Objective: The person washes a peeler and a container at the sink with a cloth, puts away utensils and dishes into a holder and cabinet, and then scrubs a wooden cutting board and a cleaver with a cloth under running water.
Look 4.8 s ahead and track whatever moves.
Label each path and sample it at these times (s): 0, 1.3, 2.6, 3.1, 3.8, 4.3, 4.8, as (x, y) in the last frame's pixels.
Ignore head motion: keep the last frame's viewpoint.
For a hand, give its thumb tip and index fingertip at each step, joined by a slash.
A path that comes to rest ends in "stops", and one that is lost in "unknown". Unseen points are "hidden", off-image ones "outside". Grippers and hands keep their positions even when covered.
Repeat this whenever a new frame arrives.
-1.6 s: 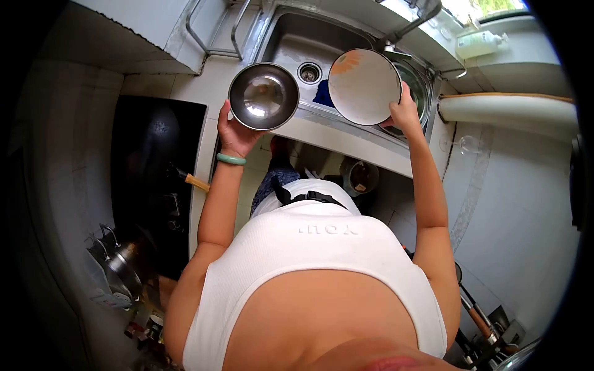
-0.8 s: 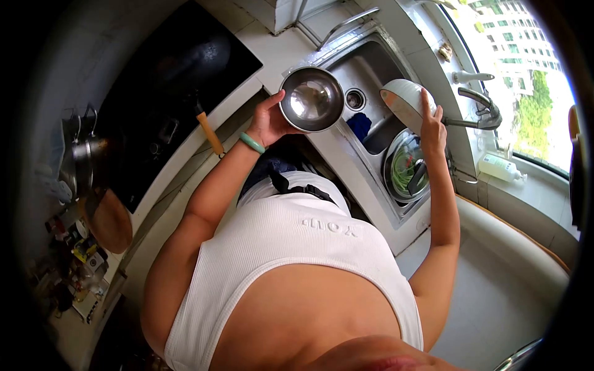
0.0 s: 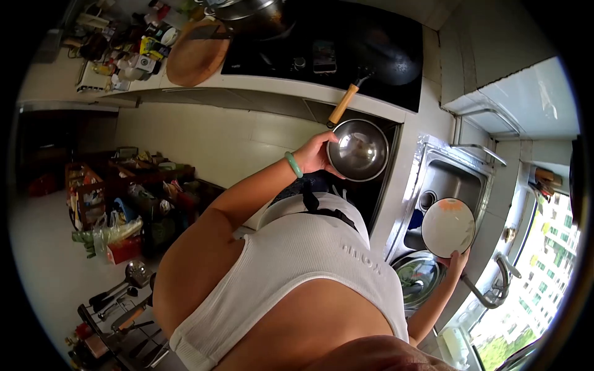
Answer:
small stainless steel bowl: (357, 150) (157, 79) stops
floral ceramic bowl: (448, 228) (179, 102) (156, 118) (165, 108) (169, 93) (169, 93) (150, 111)
gray metal-framed cabinet door: hidden (129, 98) (153, 120) hidden hidden hidden (169, 143)
left hand: (336, 135)/(351, 139) (152, 87)/(157, 87) (134, 141)/(133, 138) (114, 147)/(115, 131) (136, 142)/(135, 131) (133, 139)/(134, 129) (133, 137)/(136, 132)
right hand: (454, 251)/(466, 237) (180, 104)/(190, 97) (152, 119)/(161, 114) (162, 111)/(169, 108) (167, 98)/(175, 97) (168, 98)/(174, 98) (146, 112)/(152, 113)

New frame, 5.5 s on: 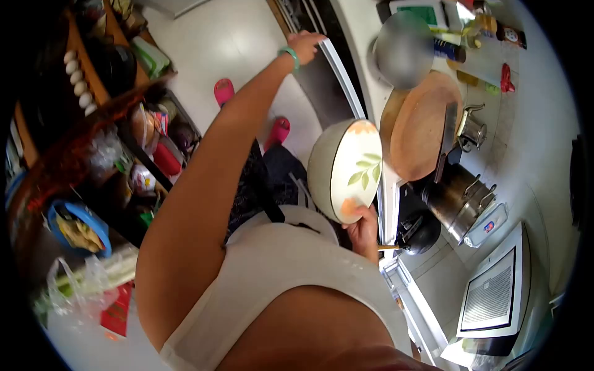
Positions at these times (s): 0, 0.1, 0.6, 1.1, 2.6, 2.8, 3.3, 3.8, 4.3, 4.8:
small stainless steel bowl: (401, 51) (401, 51) (401, 51) (401, 51) (401, 51) (401, 51) (351, 76) (342, 20) outside hidden
floral ceramic bowl: (345, 172) (350, 174) (313, 131) (341, 114) hidden hidden hidden hidden hidden hidden
gray metal-framed cabinet door: (329, 88) (319, 96) (275, 156) (276, 155) (303, 158) (290, 158) (265, 151) (270, 147) (261, 138) (269, 57)
left hand: (309, 46)/(323, 37) (291, 58)/(301, 48) (245, 181)/(250, 173) (255, 200)/(256, 192) (252, 202)/(256, 196) (252, 200)/(255, 194) (251, 197)/(251, 191) (251, 196)/(251, 188) (242, 170)/(245, 161) (256, 104)/(268, 89)
right hand: (355, 205)/(353, 187) (361, 207)/(359, 187) (327, 158)/(321, 149) (341, 139)/(339, 130) (340, 110)/(329, 111) (401, 86)/(365, 75) (337, 101)/(328, 92) (334, 32)/(329, 31) (331, 0)/(321, 0) outside

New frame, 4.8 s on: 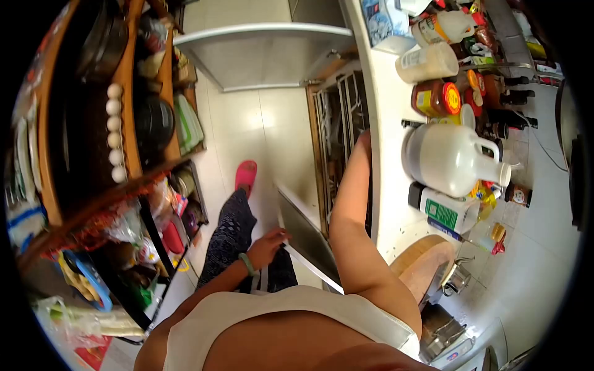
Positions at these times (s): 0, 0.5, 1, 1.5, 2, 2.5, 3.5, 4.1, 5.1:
gray metal-framed cabinet door: (264, 56) (264, 56) (261, 57) (291, 97) (368, 140) (411, 37) hidden hidden hidden
gray metal-framed cabinet door: (306, 237) (343, 214) (427, 319) (427, 319) (427, 319) hidden hidden hidden hidden
metal wire dish clamp: hidden outside outside outside outside outside (479, 325) hidden hidden
left hand: (275, 243)/(290, 235) (290, 221)/(316, 212) (233, 27)/(232, 16) (250, 98)/(250, 91) (326, 51)/(315, 40) outside (475, 347)/(487, 341) outside unknown
right hand: (386, 129)/(384, 125) (354, 126)/(354, 121) (344, 289)/(346, 281) (371, 302)/(372, 294) (397, 306)/(399, 295) (449, 173)/(445, 153) outside outside unknown

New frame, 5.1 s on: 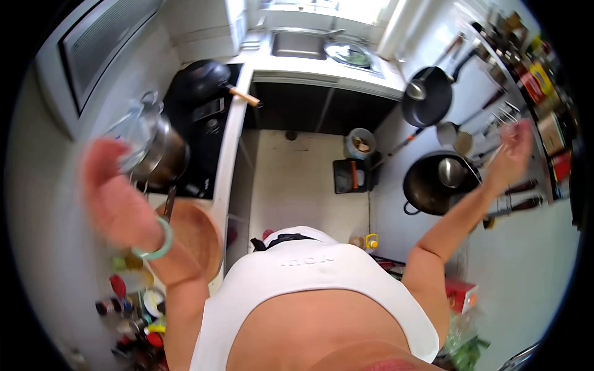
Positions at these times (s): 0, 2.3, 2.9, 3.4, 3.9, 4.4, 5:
round wooden cutting board: (193, 239) (193, 239) (183, 247) (189, 245) (189, 244) (185, 247) (195, 249)
cleaver with dark handle: (169, 206) (169, 206) (164, 228) (167, 225) (166, 227) (162, 224) (169, 223)
small white scallion piece: hidden (138, 233) (138, 233) (144, 230) (142, 243) (147, 256) (147, 256)
left hand: (117, 186)/(109, 149) (143, 318)/(134, 316) (187, 278)/(173, 289) (140, 241)/(136, 237) (140, 255)/(138, 253) (187, 273)/(171, 289) (199, 281)/(182, 299)
right hand: (509, 131)/(523, 127) (159, 199)/(146, 194) (185, 219)/(156, 207) (186, 220)/(160, 207) (188, 219)/(162, 207) (187, 218)/(161, 207) (200, 222)/(174, 208)

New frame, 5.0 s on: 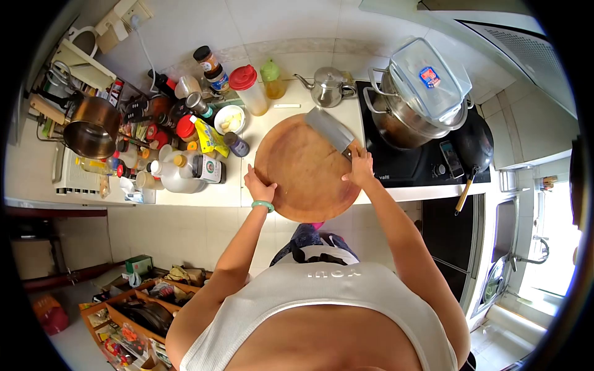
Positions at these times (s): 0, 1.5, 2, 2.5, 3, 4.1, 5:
round wooden cutting board: (309, 168) (314, 186) (322, 209) (328, 225) (398, 249) (515, 223) (523, 220)
cleaver with dark handle: (333, 133) (341, 191) (349, 218) (358, 234) (408, 265) (498, 244) (493, 249)
left hand: (275, 182)/(249, 163) (257, 195)/(272, 195) (272, 222)/(279, 216) (280, 245)/(280, 224) (366, 256)/(368, 232) (527, 208)/(526, 201) (528, 215)/(530, 208)
right hand: (344, 177)/(356, 143) (346, 208)/(347, 210) (358, 235)/(355, 235) (365, 256)/(357, 254) (410, 286)/(400, 286) (502, 251)/(496, 250) (502, 247)/(497, 249)

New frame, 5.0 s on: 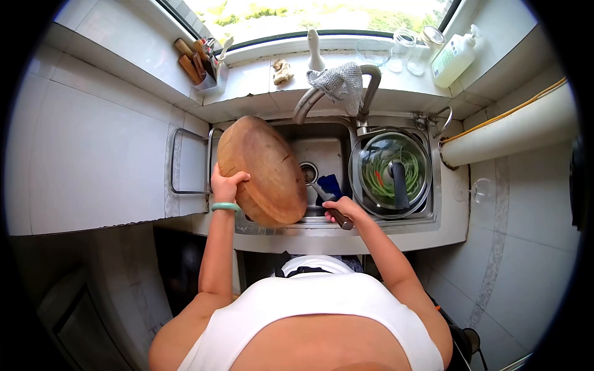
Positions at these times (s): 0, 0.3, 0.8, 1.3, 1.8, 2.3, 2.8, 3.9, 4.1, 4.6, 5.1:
round wooden cutting board: (262, 172) (260, 169) (277, 172) (283, 171) (281, 174) (282, 175) (282, 175) (282, 175) (282, 175) (278, 172) (276, 170)
cleaver with dark handle: (328, 199) (324, 171) (328, 164) (330, 169) stops
gray mesh dishcloth: (338, 84) (338, 84) (338, 84) (338, 84) (325, 82) (341, 145) (305, 142) (302, 143) (287, 157) (284, 160) (291, 155)
left hand: (245, 172)/(234, 157) (247, 171)/(234, 157) (264, 173)/(249, 164) (273, 172)/(253, 166) (265, 172)/(257, 168) (240, 237)/(235, 226) (217, 322)/(208, 320) (232, 266)/(234, 261) (250, 215)/(239, 200) (273, 192)/(247, 171) (274, 192)/(247, 170)
right hand: (322, 198)/(324, 209) (315, 184)/(324, 190) (330, 177)/(330, 169) (366, 140)/(373, 133) (345, 89)/(333, 61) (339, 155)/(340, 150) (294, 135)/(290, 140) (294, 155)/(286, 145) (285, 167)/(277, 153) (279, 166)/(276, 153) (280, 155)/(282, 145)

